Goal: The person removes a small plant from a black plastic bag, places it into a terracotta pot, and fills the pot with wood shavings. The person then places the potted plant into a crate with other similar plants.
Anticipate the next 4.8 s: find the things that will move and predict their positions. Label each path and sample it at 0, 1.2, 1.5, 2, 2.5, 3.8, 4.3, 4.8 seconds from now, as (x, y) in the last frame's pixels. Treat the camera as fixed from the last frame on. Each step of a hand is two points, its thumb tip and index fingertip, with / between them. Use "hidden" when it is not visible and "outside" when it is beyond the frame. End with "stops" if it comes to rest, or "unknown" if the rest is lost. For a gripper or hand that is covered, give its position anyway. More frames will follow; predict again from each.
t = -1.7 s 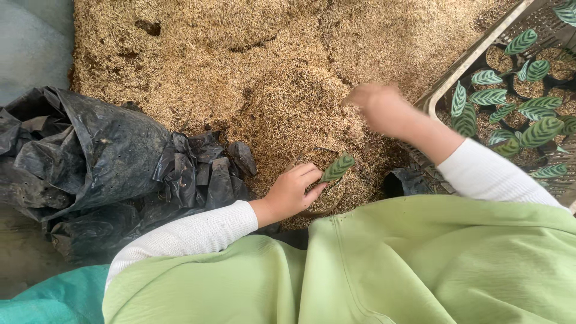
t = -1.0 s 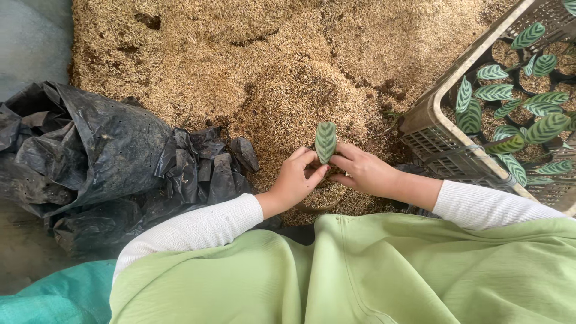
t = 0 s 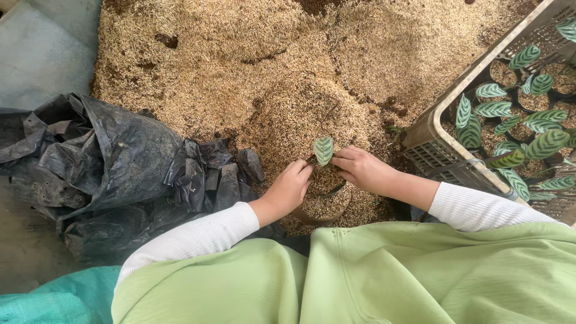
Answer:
left hand: (308, 182)/(314, 168) (312, 195)/(314, 190) (322, 198)/(314, 190) (306, 177)/(319, 161) (305, 169)/(306, 152) (311, 191)/(314, 182) (314, 180)/(318, 170) (318, 156)/(315, 144)
right hand: (339, 177)/(332, 162) (336, 194)/(325, 182) (339, 193)/(336, 181) (341, 169)/(332, 161) (342, 168)/(338, 160) (338, 189)/(331, 179) (346, 180)/(329, 168) (341, 169)/(326, 163)

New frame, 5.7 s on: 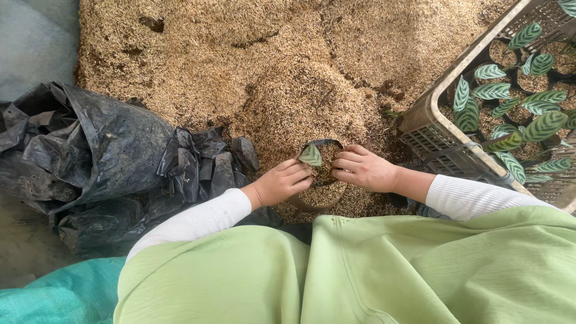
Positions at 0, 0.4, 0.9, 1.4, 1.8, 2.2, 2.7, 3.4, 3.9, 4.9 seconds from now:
seedling with a striped green leaf: (311, 156) (315, 152) (322, 140) (318, 142) (319, 150) (313, 150) (306, 153) (314, 143) (315, 145) (317, 148)
left hand: (306, 191)/(310, 180) (312, 187)/(312, 184) (310, 171)/(311, 142) (320, 161)/(320, 152) (317, 171)/(316, 163) (315, 184)/(315, 168) (308, 193)/(313, 187) (312, 174)/(317, 154) (317, 177)/(314, 170) (304, 175)/(312, 158)
right hand: (348, 178)/(334, 172) (348, 179)/(339, 173) (354, 128)/(351, 123) (341, 139)/(340, 123) (331, 155)/(314, 144) (341, 178)/(331, 168) (344, 189)/(328, 183) (340, 155)/(329, 143) (342, 168)/(328, 163) (341, 173)/(330, 156)

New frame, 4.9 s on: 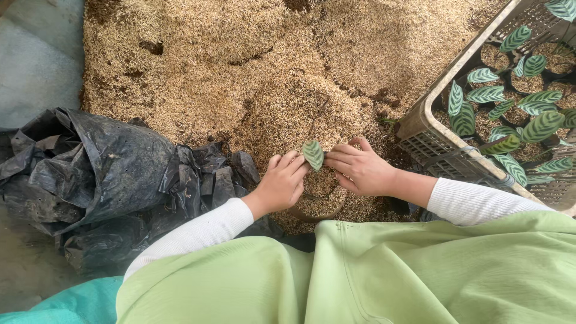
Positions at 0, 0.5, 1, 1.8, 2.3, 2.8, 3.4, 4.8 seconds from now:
seedling with a striped green leaf: (312, 155) (299, 166) (309, 188) (313, 186) (306, 169) (308, 181) (311, 182) (313, 194)
left hand: (302, 182)/(308, 165) (290, 173)/(288, 164) (297, 200)/(297, 188) (302, 196)/(305, 191) (300, 179)/(304, 172) (294, 188)/(294, 181) (303, 194)/(302, 184) (307, 209)/(310, 196)
right hand: (337, 178)/(326, 162) (321, 155)/(316, 147) (339, 178)/(322, 169) (341, 192)/(330, 188) (327, 167)/(316, 164) (341, 175)/(328, 169) (338, 161)/(337, 152) (343, 198)/(326, 191)

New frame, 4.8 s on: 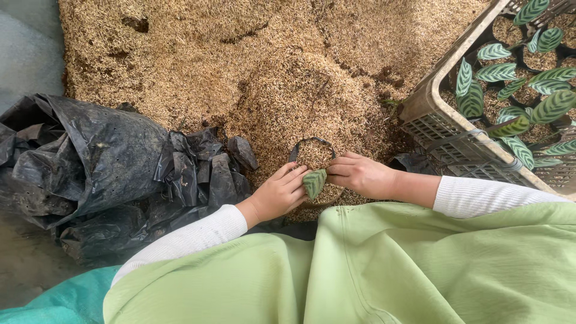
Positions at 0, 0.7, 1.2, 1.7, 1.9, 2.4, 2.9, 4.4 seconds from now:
seedling with a striped green leaf: (314, 183) (304, 159) (308, 161) (315, 170) (312, 164) (304, 160) (293, 150) (300, 188)
left hand: (307, 198)/(311, 185) (305, 183)/(308, 165) (303, 175)/(300, 159) (311, 193)/(313, 176) (307, 185)/(309, 173) (309, 181)/(308, 165) (297, 157)/(293, 145) (295, 187)/(294, 179)
right hand: (345, 186)/(328, 179) (341, 160)/(325, 160) (329, 158)/(315, 145) (330, 168)/(318, 153) (331, 168)/(318, 152) (328, 163)/(314, 149) (314, 152)/(303, 149) (329, 191)/(325, 188)

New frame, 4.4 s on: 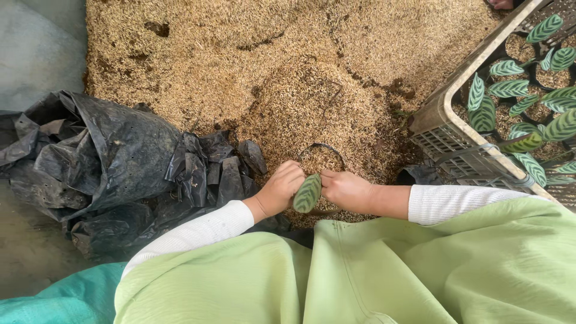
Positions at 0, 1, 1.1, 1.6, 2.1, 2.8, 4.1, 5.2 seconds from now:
seedling with a striped green leaf: (307, 193) (307, 187) (304, 181) (302, 179) (300, 160) (309, 144) (312, 144) (314, 144)
left hand: (303, 192)/(303, 183) (305, 181)/(311, 164) (305, 162)/(302, 146) (309, 158)/(311, 154) (310, 166)/(302, 150) (308, 155)/(308, 156) (304, 166)/(319, 156) (307, 195)/(315, 184)
right hand: (336, 197)/(332, 194) (341, 161)/(329, 156) (332, 152)/(328, 139) (324, 157)/(325, 154) (333, 169)/(337, 173) (332, 154)/(338, 161) (329, 162)/(318, 155) (344, 183)/(326, 180)

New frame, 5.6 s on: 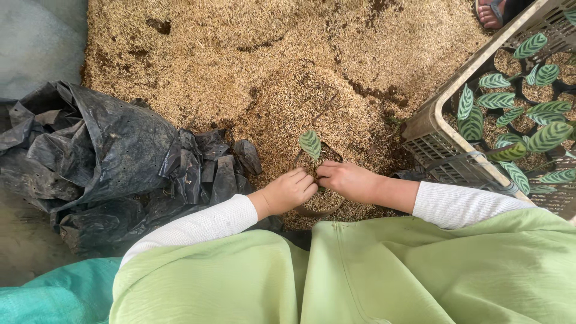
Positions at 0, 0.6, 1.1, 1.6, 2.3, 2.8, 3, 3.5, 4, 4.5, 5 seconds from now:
left hand: (305, 193)/(308, 190) (306, 180)/(309, 166) (302, 171)/(310, 160) (306, 193)/(308, 188) (310, 188)/(308, 183) (299, 159)/(301, 157) (303, 158)/(300, 151) (305, 181)/(307, 167) (307, 195)/(310, 190) (303, 165)/(296, 153) (310, 157)/(309, 155)
right hand: (336, 189)/(330, 186) (332, 164)/(324, 158) (331, 160)/(321, 155) (342, 179)/(330, 174) (334, 179)/(324, 174) (322, 170)/(318, 167) (329, 165)/(320, 161) (339, 180)/(326, 174) (338, 195)/(327, 188) (330, 166)/(339, 151) (329, 161)/(328, 163)

